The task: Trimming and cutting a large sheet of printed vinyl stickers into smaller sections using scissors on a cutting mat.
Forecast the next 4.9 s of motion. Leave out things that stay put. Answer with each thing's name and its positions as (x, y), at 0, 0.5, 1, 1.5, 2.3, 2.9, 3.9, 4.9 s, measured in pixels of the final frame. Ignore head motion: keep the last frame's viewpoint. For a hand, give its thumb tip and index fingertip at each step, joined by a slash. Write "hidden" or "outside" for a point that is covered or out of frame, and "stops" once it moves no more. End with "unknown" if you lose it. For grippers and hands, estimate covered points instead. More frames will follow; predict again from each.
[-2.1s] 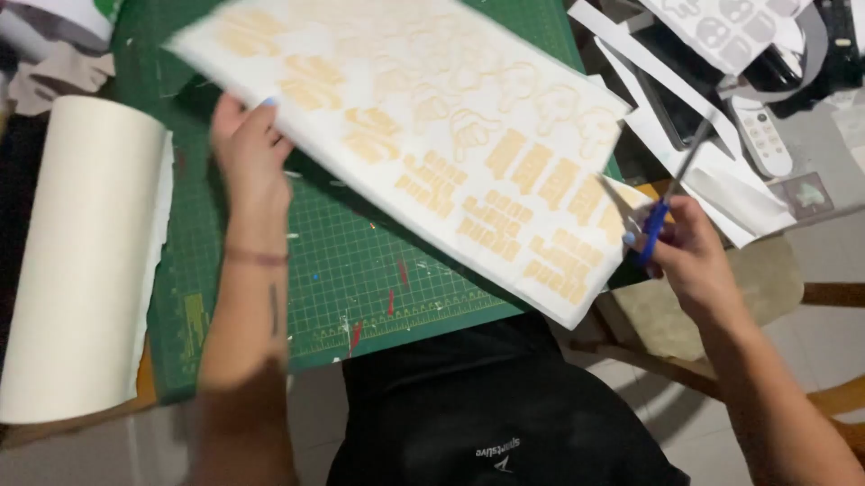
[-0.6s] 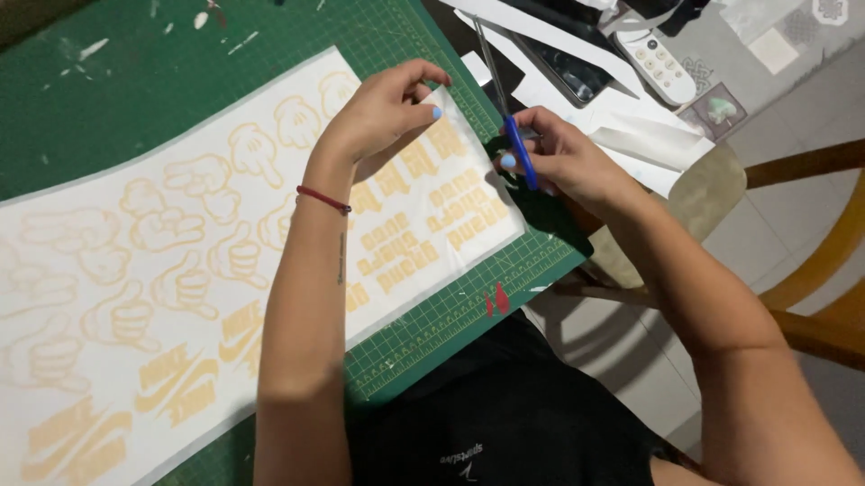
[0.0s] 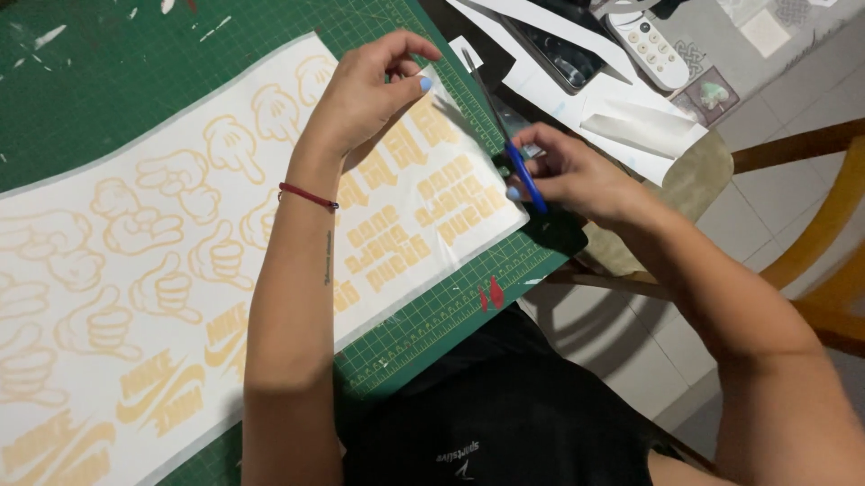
blue-handled scissors: (508, 143) (535, 169) (573, 268) (553, 272) (548, 274) (547, 269) (550, 270) (537, 247)
left hand: (422, 86)/(438, 66) (501, 155)/(502, 156) (501, 174)/(487, 180) (502, 171)/(489, 181) (489, 171)/(495, 182) (501, 180)/(495, 185) (476, 151)/(495, 168) (475, 149)/(500, 160)
right hand: (515, 192)/(506, 159) (534, 215)/(534, 179) (584, 309)/(570, 290) (561, 312)/(552, 298) (557, 320)/(550, 300) (554, 312)/(548, 289) (552, 310)/(550, 296) (539, 286)/(539, 274)

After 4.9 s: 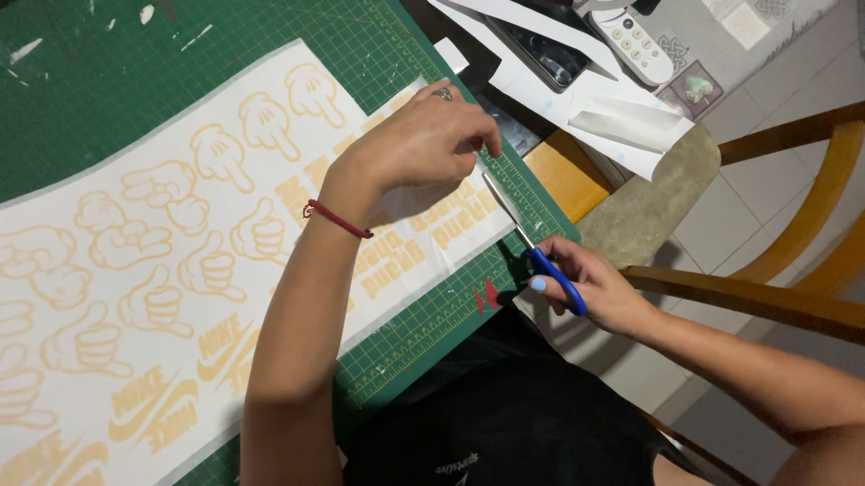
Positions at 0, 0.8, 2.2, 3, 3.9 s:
blue-handled scissors: (531, 247) (532, 249) (517, 220) (509, 210) (497, 186)
left hand: (465, 151)/(491, 161) (408, 98)/(408, 81) (405, 92)/(418, 66) stops
right hand: (535, 286)/(534, 274) (538, 289)/(533, 274) (517, 261)/(514, 244) (508, 252)/(508, 244) (503, 232)/(489, 218)

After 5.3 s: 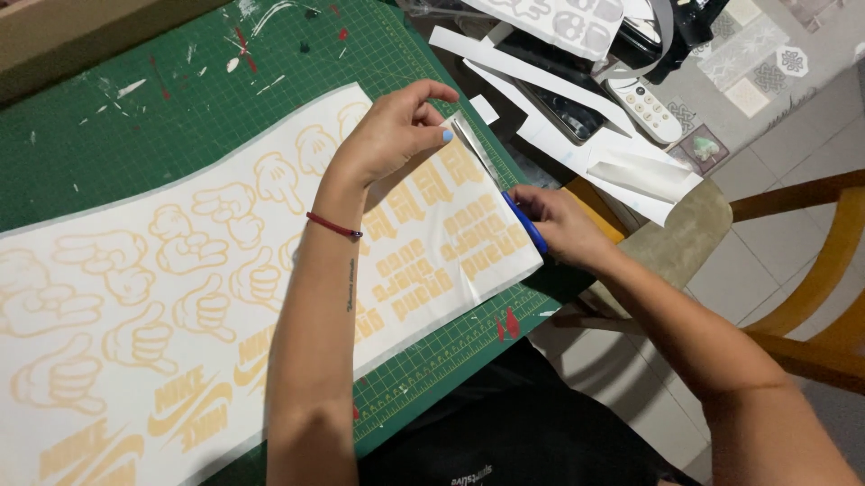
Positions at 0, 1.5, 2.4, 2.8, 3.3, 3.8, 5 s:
blue-handled scissors: (503, 192) (611, 166) (687, 143) (562, 194) (542, 211) (500, 242) (505, 238)
left hand: (449, 132)/(457, 104) (467, 128)/(477, 108) (502, 142)/(522, 136) (307, 131)/(316, 93) outside outside outside
right hand: (500, 226)/(497, 219) (627, 199)/(600, 191) (709, 193)/(638, 158) (542, 253)/(524, 217) (508, 252)/(510, 214) (465, 282)/(481, 239) (461, 286)/(482, 241)

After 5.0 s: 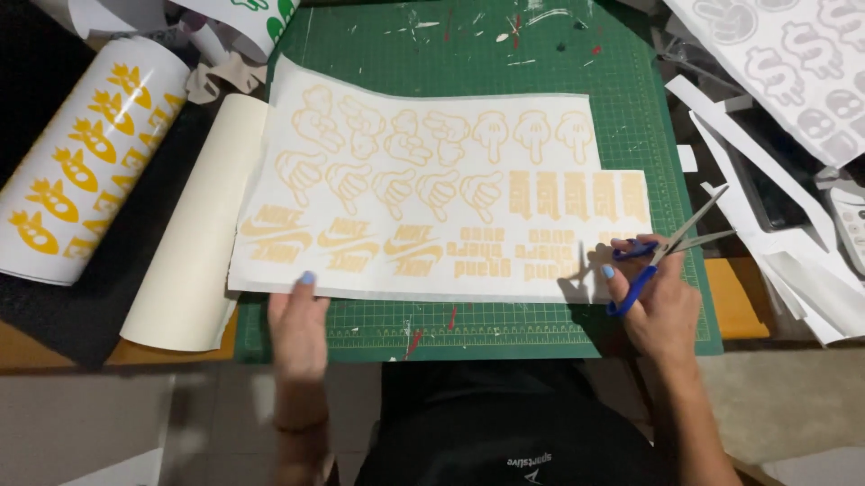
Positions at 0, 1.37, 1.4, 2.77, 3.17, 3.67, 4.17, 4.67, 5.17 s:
white sticker sheet with yellow decals: (432, 192) (379, 116) (387, 137) (398, 229) (396, 223) (398, 222) (400, 221) (394, 224) (376, 218)
blue-handled scissors: (665, 250) (729, 258) (739, 260) (567, 285) (611, 244) (618, 58) (609, 81) (654, 169) (704, 266)
left hand: (305, 286)/(288, 272) outside outside (495, 93)/(514, 94) (525, 91)/(525, 87) (540, 79)/(539, 72) (530, 63)/(530, 55) (520, 51)/(520, 42) (496, 30)/(491, 34)
right hand: (601, 269)/(638, 245) (656, 281)/(687, 240) (660, 281)/(693, 242) (533, 293)/(554, 252) (574, 270)/(595, 224) (581, 91)/(607, 59) (572, 123)/(586, 77) (626, 206)/(635, 155) (695, 299)/(670, 271)

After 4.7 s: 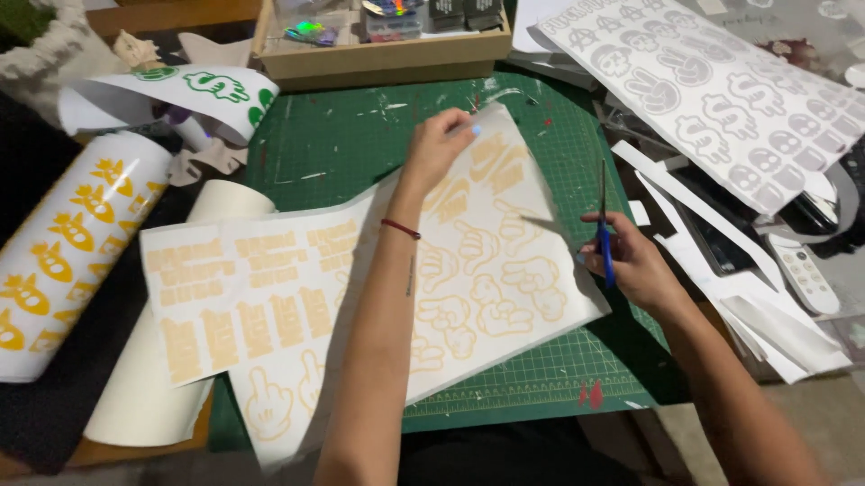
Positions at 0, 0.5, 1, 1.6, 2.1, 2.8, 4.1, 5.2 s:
blue-handled scissors: (604, 229) (661, 319) (629, 362) (614, 345) (611, 345) (611, 358) (617, 347) (605, 327)
left hand: (475, 131)/(474, 123) (452, 115)/(447, 119) (461, 119)/(454, 122) (458, 123)/(449, 127) (453, 134)/(454, 125) (570, 272)/(576, 263) (567, 261)/(591, 260) (557, 240)/(582, 241)
right hand: (584, 264)/(586, 217) (656, 353)/(633, 324) (642, 397)/(621, 392) (622, 382)/(602, 376) (610, 380)/(604, 374) (604, 394)/(614, 390) (607, 375)/(618, 383) (596, 358)/(608, 368)

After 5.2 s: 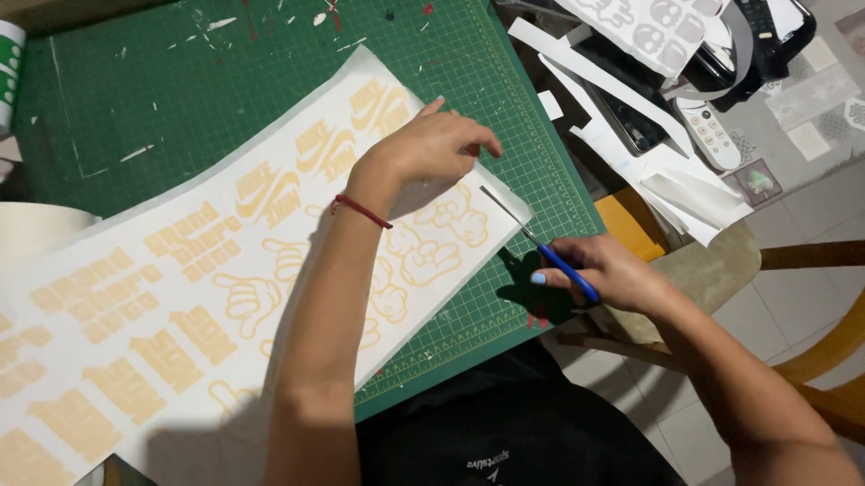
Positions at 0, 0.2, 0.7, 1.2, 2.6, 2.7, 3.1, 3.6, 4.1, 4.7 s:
white sticker sheet with yellow decals: (270, 281) (269, 281) (271, 277) (275, 268) (255, 266) (254, 266) (262, 268) (259, 268) stops
blue-handled scissors: (539, 246) (532, 238) (525, 230) (525, 238) (516, 215) (515, 214) (502, 196) (499, 188) (485, 172) (482, 160)
left hand: (470, 161)/(498, 154) (472, 160)/(499, 157) (462, 109)/(488, 93) (335, 54)/(326, 38) (309, 49)/(301, 67) (310, 48)/(298, 68) (318, 53)/(305, 66) (312, 45)/(308, 53) (309, 22)/(287, 67) (320, 31)/(322, 21)
right hand: (537, 281)/(550, 286) (530, 273)/(543, 278) (520, 261)/(531, 269) (518, 270)/(534, 276) (511, 248)/(502, 236) (511, 249)/(498, 233) (499, 228)/(495, 216) (491, 221)/(482, 207) (479, 205)/(476, 197) (468, 193)/(463, 177)

